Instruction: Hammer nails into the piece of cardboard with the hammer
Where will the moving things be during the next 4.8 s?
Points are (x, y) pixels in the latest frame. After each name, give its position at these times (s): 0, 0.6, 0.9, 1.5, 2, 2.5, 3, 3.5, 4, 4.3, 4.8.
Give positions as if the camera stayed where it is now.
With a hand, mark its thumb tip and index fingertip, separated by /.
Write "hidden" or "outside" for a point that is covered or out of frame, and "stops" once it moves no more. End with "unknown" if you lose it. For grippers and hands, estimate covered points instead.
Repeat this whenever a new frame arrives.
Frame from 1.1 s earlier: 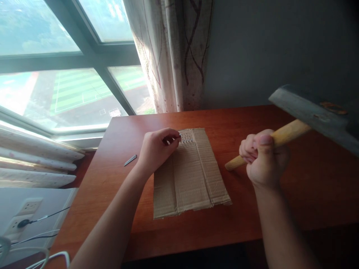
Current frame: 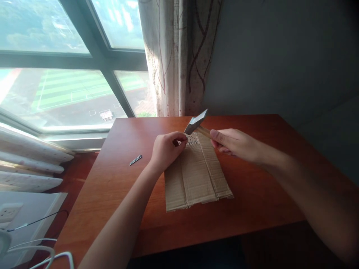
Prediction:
wooden-handled hammer: (210, 134) (208, 134) (208, 137) (210, 138) (211, 137) (207, 142) (206, 144) (246, 129) (275, 135) (279, 133) (282, 133)
left hand: (184, 142)/(186, 142) (184, 143)/(186, 143) (184, 144)/(186, 143) (184, 144)/(186, 144) (183, 147)/(183, 140) (184, 150)/(183, 141) (184, 149)/(183, 142) (184, 150)/(182, 142) (158, 135)/(158, 132) (141, 156)/(140, 157) (140, 160)/(138, 163)
right hand: (211, 132)/(218, 150) (209, 131)/(215, 150) (209, 132)/(216, 151) (210, 131)/(217, 152) (211, 130)/(219, 150) (204, 136)/(213, 154) (204, 138)/(212, 155) (235, 127)/(241, 142) (259, 133)/(259, 150) (263, 132)/(263, 149) (266, 131)/(265, 149)

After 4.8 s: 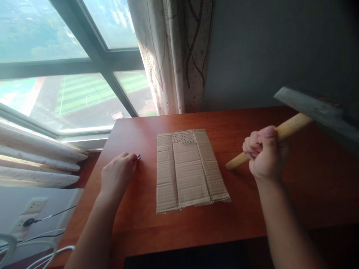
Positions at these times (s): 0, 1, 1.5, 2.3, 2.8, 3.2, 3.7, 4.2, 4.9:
wooden-handled hammer: (288, 129) (290, 129) (300, 130) (281, 130) (282, 131) (278, 131) (216, 135) (194, 137) (196, 137)
steel nail: (137, 158) (178, 136) (178, 137) (178, 138) stops
left hand: (137, 160)/(136, 162) (177, 139)/(177, 138) (177, 140)/(177, 139) (177, 140)/(177, 140) stops
right hand: (267, 127)/(267, 147) (272, 128)/(267, 146) (279, 126)/(273, 145) (263, 128)/(261, 148) (264, 128)/(262, 148) (258, 129)/(259, 149) (213, 128)/(218, 146) (192, 131)/(207, 150) (193, 129)/(208, 150)

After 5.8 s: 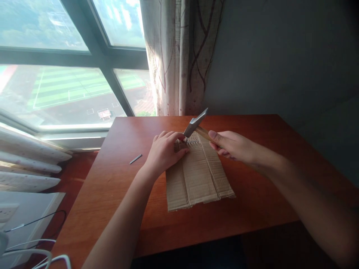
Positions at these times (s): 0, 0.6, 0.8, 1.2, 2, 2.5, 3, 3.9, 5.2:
wooden-handled hammer: (209, 137) (205, 142) (204, 143) (228, 130) (269, 135) (274, 134) stops
steel nail: hidden hidden hidden hidden hidden hidden (138, 157) (138, 157) (184, 138)
left hand: (185, 150)/(184, 141) (185, 150)/(183, 139) (184, 150)/(183, 139) (185, 150)/(183, 141) (154, 137)/(156, 133) (140, 158)/(139, 159) (139, 158)/(139, 158) (139, 157)/(138, 157) (183, 141)/(183, 140)
right hand: (208, 131)/(217, 150) (204, 138)/(213, 155) (204, 139)/(213, 155) (220, 129)/(229, 142) (256, 132)/(256, 148) (259, 133)/(258, 148) stops

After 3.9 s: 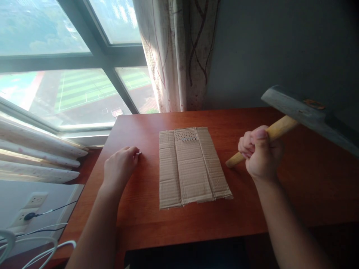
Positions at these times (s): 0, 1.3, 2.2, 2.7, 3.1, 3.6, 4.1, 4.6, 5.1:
wooden-handled hammer: (278, 129) (277, 129) (276, 129) (274, 129) (274, 129) (260, 126) (202, 130) (198, 134) (198, 134)
steel nail: (137, 154) (179, 135) (180, 134) (179, 134) (179, 135) (179, 136) stops
left hand: (137, 154)/(138, 154) (178, 137)/(178, 137) (177, 137)/(178, 136) (177, 137)/(178, 136) (177, 137)/(178, 137) (177, 138)/(177, 138) (176, 140)/(177, 134) stops
right hand: (258, 130)/(258, 148) (257, 130)/(257, 148) (256, 131)/(257, 148) (255, 130)/(255, 148) (255, 130)/(254, 148) (245, 125)/(249, 144) (196, 121)/(208, 144) (195, 125)/(207, 146) (194, 126)/(207, 148)

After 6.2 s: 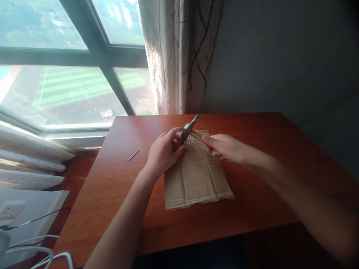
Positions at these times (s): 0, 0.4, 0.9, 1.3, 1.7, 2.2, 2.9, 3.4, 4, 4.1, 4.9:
wooden-handled hammer: (204, 140) (203, 141) (233, 127) (260, 127) (265, 126) (260, 126) (267, 128) (271, 129) (270, 129) (269, 128) (209, 133)
steel nail: (134, 155) (134, 155) (134, 155) (134, 155) (134, 155) (137, 153) (180, 138) stops
left hand: (182, 148)/(184, 133) (182, 148)/(183, 131) (182, 146)/(184, 133) (163, 132)/(162, 124) (138, 150)/(134, 149) (138, 153)/(136, 157) (179, 139)/(179, 138) (180, 141)/(179, 140) stops
right hand: (202, 134)/(211, 151) (201, 136)/(210, 153) (227, 125)/(233, 139) (254, 127)/(249, 142) (263, 127)/(251, 140) (272, 124)/(248, 138) (282, 127)/(253, 140) (289, 128)/(257, 140) (287, 128)/(256, 140) (286, 127)/(255, 140) (206, 124)/(216, 146)

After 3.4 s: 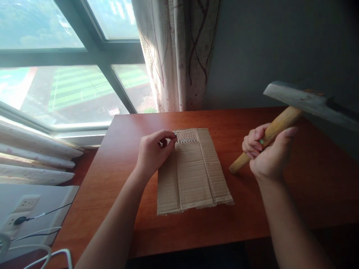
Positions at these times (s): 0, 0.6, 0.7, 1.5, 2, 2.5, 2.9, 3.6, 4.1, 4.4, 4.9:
wooden-handled hammer: (277, 127) (275, 127) (275, 126) (202, 133) (197, 133) (196, 135) (196, 135) (196, 139) (197, 140) (196, 142) (237, 142)
left hand: (175, 140)/(174, 140) (174, 141)/(174, 140) (174, 141)/(175, 141) (173, 141)/(175, 141) (173, 142)/(175, 141) (172, 143)/(175, 141) (172, 143)/(175, 142) (175, 147)/(174, 138) stops
right hand: (300, 125)/(261, 140) (298, 126)/(259, 140) (296, 125)/(258, 140) (198, 123)/(212, 148) (192, 122)/(206, 146) (192, 126)/(207, 149) (192, 125)/(206, 149) (194, 127)/(206, 151) (194, 131)/(204, 154) (193, 134)/(204, 154) (223, 139)/(224, 136)

